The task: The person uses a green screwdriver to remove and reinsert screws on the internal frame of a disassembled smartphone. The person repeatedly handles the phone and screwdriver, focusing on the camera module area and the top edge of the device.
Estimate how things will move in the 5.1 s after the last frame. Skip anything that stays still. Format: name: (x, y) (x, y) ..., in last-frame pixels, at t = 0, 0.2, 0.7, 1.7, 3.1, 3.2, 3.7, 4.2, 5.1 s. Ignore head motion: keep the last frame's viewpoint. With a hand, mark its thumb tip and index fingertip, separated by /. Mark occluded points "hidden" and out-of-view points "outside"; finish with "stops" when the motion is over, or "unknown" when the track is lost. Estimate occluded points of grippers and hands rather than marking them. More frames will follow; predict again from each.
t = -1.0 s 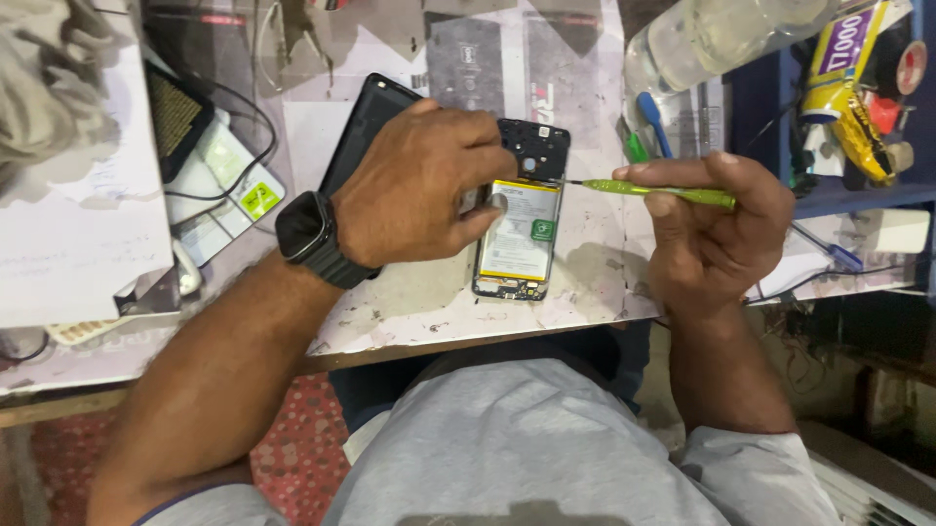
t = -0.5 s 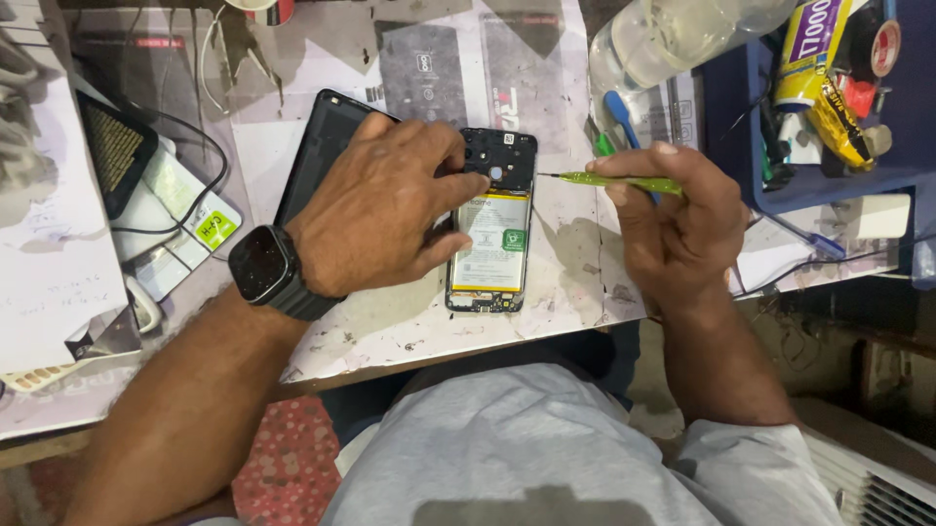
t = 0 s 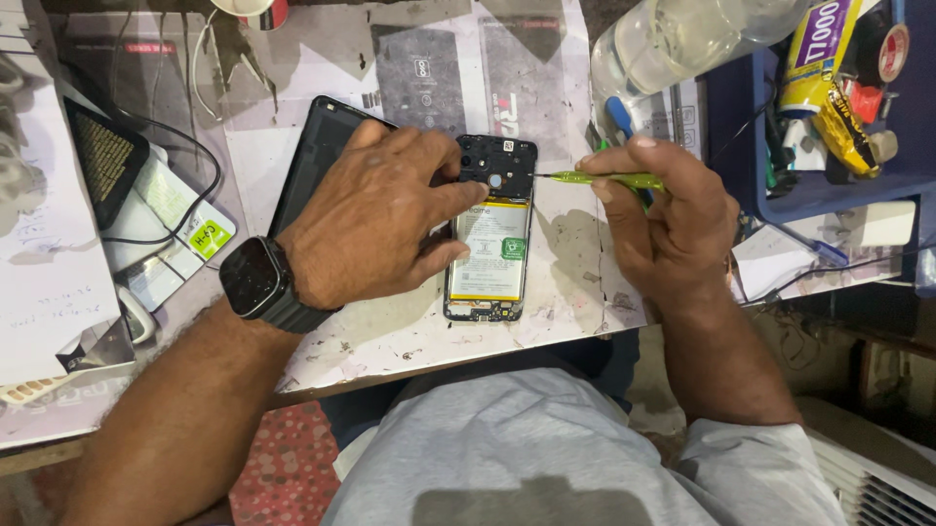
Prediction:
green screwdriver: (603, 178) (602, 176) (599, 174) (607, 155) (609, 154) (609, 156) (607, 157) (607, 157) (621, 152)
right hand: (600, 180)/(642, 139) (597, 179)/(636, 138) (592, 175)/(631, 133) (608, 154)/(648, 111) (609, 154)/(650, 119) (611, 155)/(653, 117) (607, 156)/(649, 115) (607, 154)/(647, 114) (621, 149)/(670, 105)

